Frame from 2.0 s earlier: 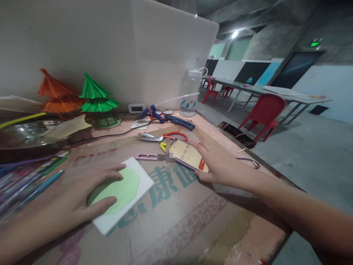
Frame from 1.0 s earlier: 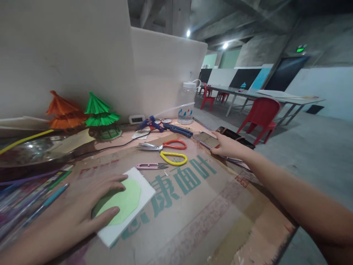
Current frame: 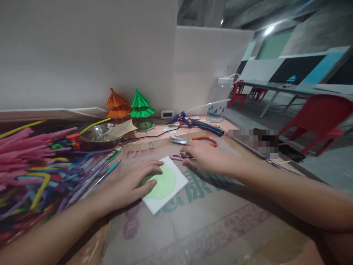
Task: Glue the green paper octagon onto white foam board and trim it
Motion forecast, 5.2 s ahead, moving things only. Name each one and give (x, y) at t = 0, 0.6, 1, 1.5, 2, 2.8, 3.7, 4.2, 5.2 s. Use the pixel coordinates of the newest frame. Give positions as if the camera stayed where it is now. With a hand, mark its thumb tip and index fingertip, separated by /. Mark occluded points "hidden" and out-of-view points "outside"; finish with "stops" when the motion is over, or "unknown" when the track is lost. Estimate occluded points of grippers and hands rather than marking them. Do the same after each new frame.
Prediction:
green paper octagon: (160, 182) (160, 182) (160, 182) (160, 182) (160, 182) (160, 182) (165, 189) stops
white foam board square: (163, 185) (163, 185) (163, 185) (163, 185) (163, 185) (163, 185) (169, 189) (167, 189) (167, 191)
pink thread snips: (179, 158) (168, 173) (160, 179) (161, 183) (167, 189) (170, 176) (177, 150) (177, 152) (179, 154)
left hand: (156, 181)/(162, 175) (157, 178)/(166, 168) (155, 177)/(165, 171) (155, 178)/(165, 172) (156, 177)/(165, 171) (155, 176)/(163, 169) (168, 212)/(168, 174) (171, 233)/(183, 209) (163, 208)/(164, 166)
right hand: (185, 160)/(183, 156) (174, 167)/(170, 169) (166, 174)/(163, 176) (168, 177)/(164, 182) (171, 181)/(167, 183) (177, 171)/(173, 173) (178, 154)/(181, 154) (179, 155)/(181, 155) (181, 154)/(180, 151)

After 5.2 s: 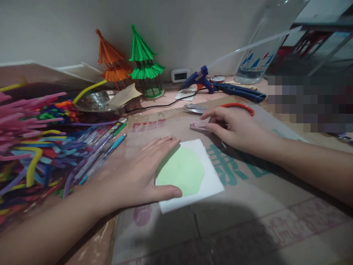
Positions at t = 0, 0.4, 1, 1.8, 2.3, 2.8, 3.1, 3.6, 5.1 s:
pink thread snips: (199, 127) (195, 132) (196, 131) (203, 140) stops
small round grey stone: hidden hidden hidden (179, 153) (179, 151) (179, 148) (179, 147) (184, 130) hidden
left hand: (180, 193)/(179, 142) (157, 146)/(163, 145) unknown
right hand: (203, 127)/(201, 124) (202, 131)/(197, 128) (204, 126)/(198, 124) (181, 156)/(175, 154) (180, 161)/(175, 166) (181, 161)/(177, 166) (183, 143)/(180, 143) (183, 129)/(185, 126) (199, 166)/(194, 168)

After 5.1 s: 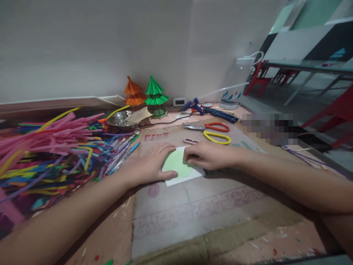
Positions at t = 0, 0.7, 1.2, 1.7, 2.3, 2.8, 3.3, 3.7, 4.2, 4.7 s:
green paper octagon: (179, 163) (186, 166) (188, 169) (189, 171) (182, 158) (184, 160) (186, 157) stops
white foam board square: (182, 166) (190, 168) (191, 172) (192, 172) (187, 162) (186, 163) (187, 159) stops
left hand: (176, 175)/(177, 150) (195, 194)/(197, 180) (190, 199)/(192, 166) (189, 198)/(195, 167) (181, 181)/(199, 179) (181, 174)/(184, 153) (180, 173)/(181, 151) (180, 173)/(180, 152) (179, 172)/(180, 151) (177, 172)/(182, 152)
right hand: (190, 162)/(188, 164) (187, 142)/(187, 142) (188, 142)/(188, 141) (189, 140)/(189, 139) (131, 136)/(128, 132) (196, 174)/(181, 162) (196, 177)/(182, 167) (197, 178)/(183, 170) (208, 132)/(203, 123) (212, 129)/(208, 125)

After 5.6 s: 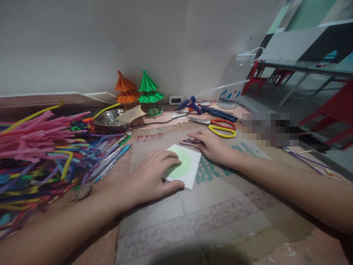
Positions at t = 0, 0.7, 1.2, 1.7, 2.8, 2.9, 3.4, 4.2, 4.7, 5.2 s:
left hand: (182, 184)/(181, 164) (165, 157)/(173, 157) (165, 158)/(173, 159) (165, 159)/(174, 160) (180, 178)/(174, 166) (179, 177)/(173, 168) (180, 178)/(172, 169) (179, 177)/(185, 153) (181, 175)/(182, 152) (179, 172)/(182, 153)
right hand: (195, 143)/(186, 136) (195, 178)/(179, 160) (198, 211)/(176, 197) (194, 190)/(178, 182) (195, 154)/(188, 148) (195, 155)/(189, 148) (196, 158)/(189, 155) (193, 153)/(188, 150) (193, 151)/(189, 149) (193, 150)/(189, 147)

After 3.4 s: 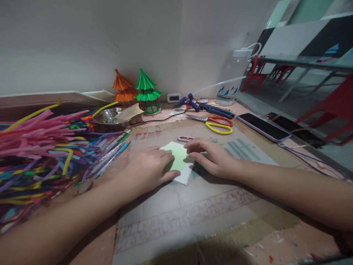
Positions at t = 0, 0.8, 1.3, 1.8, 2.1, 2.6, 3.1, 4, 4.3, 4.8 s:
green paper octagon: (176, 159) (176, 162) (175, 161) (175, 164) (174, 163) (170, 156) (170, 168) (170, 155) stops
white foam board square: (179, 162) (179, 165) (177, 164) (178, 167) (176, 166) (172, 159) (173, 170) (169, 163) (167, 161) (168, 160)
blue hot glue gun: (188, 101) (188, 101) (188, 101) (188, 101) (188, 101) (188, 101) (188, 101) (188, 101) (187, 102) (195, 88)
left hand: (177, 172)/(170, 165) (176, 172)/(182, 149) (178, 170)/(179, 148) (176, 167)/(179, 149) (174, 160)/(176, 146) (161, 146)/(167, 145) (152, 159)/(166, 160) (170, 157)/(164, 161) (170, 157)/(165, 160) (167, 160)/(161, 164)
right hand: (191, 154)/(185, 150) (189, 148)/(184, 146) (189, 147)/(185, 145) (189, 146)/(185, 143) (189, 147)/(185, 146) (188, 156)/(185, 150) (185, 158)/(181, 154) (195, 115)/(195, 109) (186, 109)/(191, 105) (191, 99)/(193, 103)

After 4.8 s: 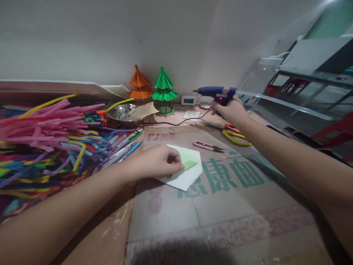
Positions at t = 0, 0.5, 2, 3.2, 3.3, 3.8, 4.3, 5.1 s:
green paper octagon: (185, 160) (180, 158) stops
white foam board square: (183, 167) (177, 163) stops
blue hot glue gun: (218, 93) (226, 150) (200, 168) (203, 161) (204, 160) (214, 151) (216, 148) (220, 147)
left hand: (183, 168)/(175, 172) (177, 162)/(171, 167) (174, 162)/(170, 166) (173, 163)/(169, 166) (173, 163)/(169, 166) (174, 162)/(168, 167) stops
right hand: (211, 104)/(212, 109) (209, 162)/(209, 159) (192, 185)/(198, 171) (194, 178)/(195, 164) (197, 177)/(196, 161) (205, 165)/(202, 159) (208, 159)/(205, 160) (209, 163)/(205, 155)

